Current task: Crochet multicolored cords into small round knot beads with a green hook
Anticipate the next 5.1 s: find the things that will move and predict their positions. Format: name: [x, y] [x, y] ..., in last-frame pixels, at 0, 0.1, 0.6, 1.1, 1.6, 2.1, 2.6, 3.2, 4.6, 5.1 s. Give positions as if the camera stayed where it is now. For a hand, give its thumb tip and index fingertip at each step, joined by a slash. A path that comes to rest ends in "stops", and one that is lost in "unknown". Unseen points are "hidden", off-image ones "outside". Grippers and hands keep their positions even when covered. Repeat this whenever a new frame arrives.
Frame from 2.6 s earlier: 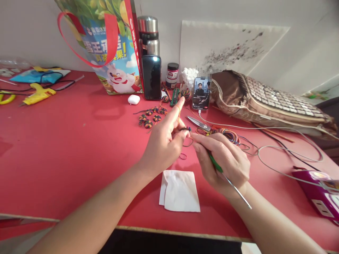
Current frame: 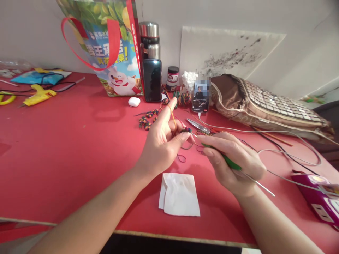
green-handled crochet hook: [225, 157] [223, 156] [216, 164] [229, 157] [238, 140] [230, 139] [219, 139] [214, 139] [213, 150] [217, 144]
multicolored crochet piece with trailing cord: [188, 131] [187, 130] [186, 134] [187, 136] [197, 143] [199, 134] [196, 132] [191, 130] [195, 134] [189, 130]
left hand: [192, 132]/[179, 95] [192, 131]/[178, 95] [189, 136]/[193, 97] [187, 140]/[197, 103] [198, 143]/[201, 106] [203, 138]/[197, 100] [199, 130]/[188, 101] [194, 128]/[182, 96] [207, 134]/[187, 102] [200, 130]/[192, 104]
right hand: [202, 147]/[194, 139] [202, 148]/[193, 138] [197, 150]/[189, 143] [204, 145]/[195, 148] [224, 129]/[218, 138] [225, 125]/[211, 129] [213, 125]/[202, 129] [211, 129]/[200, 128] [202, 147]/[198, 130] [214, 137]/[204, 129]

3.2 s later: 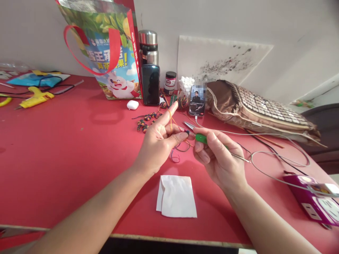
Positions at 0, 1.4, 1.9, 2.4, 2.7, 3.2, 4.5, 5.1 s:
green-handled crochet hook: [209, 142] [208, 152] [212, 146] [218, 144] [221, 144] [227, 144] [216, 141] [217, 143]
left hand: [191, 131]/[179, 100] [202, 137]/[184, 106] [195, 133]/[189, 108] [195, 134]/[192, 119] [195, 136]/[188, 127] [194, 139]/[196, 115] [197, 130]/[178, 98] [191, 130]/[180, 99]
right hand: [206, 132]/[196, 131] [198, 149]/[194, 133] [208, 139]/[199, 132] [213, 137]/[205, 130] [216, 136]/[209, 131] [221, 137]/[214, 134] [212, 133]/[204, 130] [210, 138]/[202, 129]

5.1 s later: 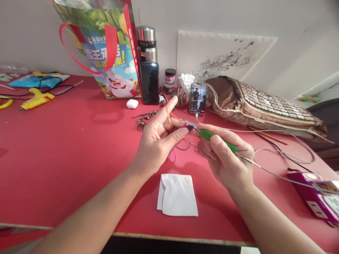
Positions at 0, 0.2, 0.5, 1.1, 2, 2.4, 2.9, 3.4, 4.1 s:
multicolored crochet piece with trailing cord: [190, 128] [191, 130] [195, 133] [193, 134] [192, 133] [189, 130] [188, 130] [182, 128] [183, 130]
left hand: [191, 128]/[179, 97] [194, 130]/[179, 97] [194, 132]/[187, 99] [193, 129]/[184, 98] [193, 131]/[185, 102] [189, 128]/[182, 102] [191, 127]/[182, 103] [184, 124]/[171, 96] [185, 127]/[177, 99]
right hand: [210, 136]/[202, 127] [209, 136]/[200, 129] [209, 134]/[198, 130] [207, 138]/[200, 132] [210, 132]/[198, 134] [213, 134]/[203, 130] [205, 136]/[198, 132] [210, 133]/[201, 130] [214, 133]/[206, 131]

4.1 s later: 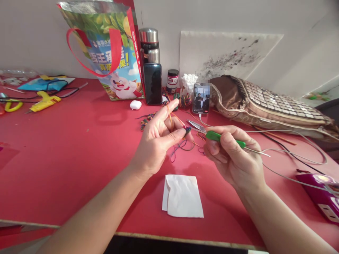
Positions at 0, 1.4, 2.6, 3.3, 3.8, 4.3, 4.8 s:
green-handled crochet hook: [225, 140] [232, 143] [239, 145] [237, 143] [227, 139] [225, 142] [223, 147]
multicolored crochet piece with trailing cord: [188, 131] [187, 135] [192, 146] [192, 148] [193, 134] [194, 133] [197, 138]
left hand: [190, 127]/[182, 99] [191, 134]/[187, 103] [198, 143]/[203, 113] [198, 141]/[208, 113] [201, 134]/[195, 102] [203, 135]/[194, 103] [205, 139]/[202, 108]
right hand: [221, 133]/[212, 131] [223, 140]/[218, 134] [227, 140]/[220, 140] [228, 137]/[219, 141] [222, 130]/[212, 137] [221, 132]/[209, 129] [214, 138]/[200, 135]

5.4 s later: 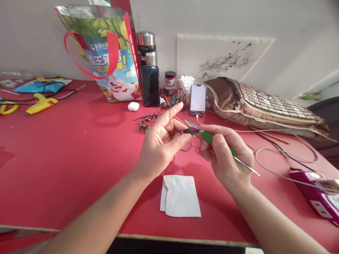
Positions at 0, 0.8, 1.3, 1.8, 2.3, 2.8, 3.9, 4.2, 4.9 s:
green-handled crochet hook: [218, 144] [218, 149] [212, 153] [216, 145] [214, 141] [222, 144] [232, 145] [228, 153] [213, 157]
multicolored crochet piece with trailing cord: [192, 132] [193, 132] [193, 139] [195, 137] [199, 143] [199, 150] [192, 148] [189, 142] [185, 136]
left hand: [196, 133]/[187, 104] [195, 132]/[187, 107] [196, 136]/[188, 107] [195, 134]/[191, 108] [199, 143]/[202, 113] [201, 150]/[211, 117] [186, 148]/[210, 126] [185, 144]/[198, 119] [192, 132]/[179, 116]
right hand: [214, 134]/[202, 130] [211, 139]/[202, 135] [199, 144]/[193, 135] [211, 137]/[199, 126] [213, 131]/[200, 137] [216, 136]/[210, 143] [214, 139]/[209, 145] [209, 145]/[198, 149] [194, 148]/[184, 139]

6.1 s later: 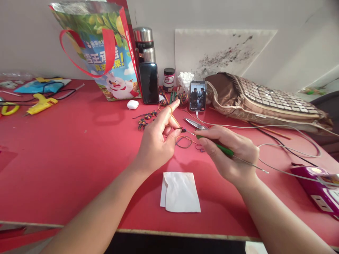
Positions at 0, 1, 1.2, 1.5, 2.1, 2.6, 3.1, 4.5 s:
green-handled crochet hook: [217, 145] [222, 139] [219, 135] [217, 134] [215, 135] [214, 139] [217, 138] [213, 148]
multicolored crochet piece with trailing cord: [183, 131] [192, 137] [191, 128] [190, 127] [192, 128] [190, 134] [193, 130] [194, 133]
left hand: [182, 132]/[187, 104] [193, 133]/[193, 104] [190, 127]/[184, 100] [186, 125]/[181, 99] [197, 128]/[181, 100] [195, 129]/[186, 100] [199, 130]/[185, 98] [204, 134]/[180, 102]
right hand: [200, 139]/[192, 140] [213, 134]/[205, 136] [212, 128]/[203, 127] [211, 124]/[202, 125] [209, 123]/[199, 127] [208, 131]/[199, 134] [211, 127]/[194, 126] [200, 141]/[196, 132]

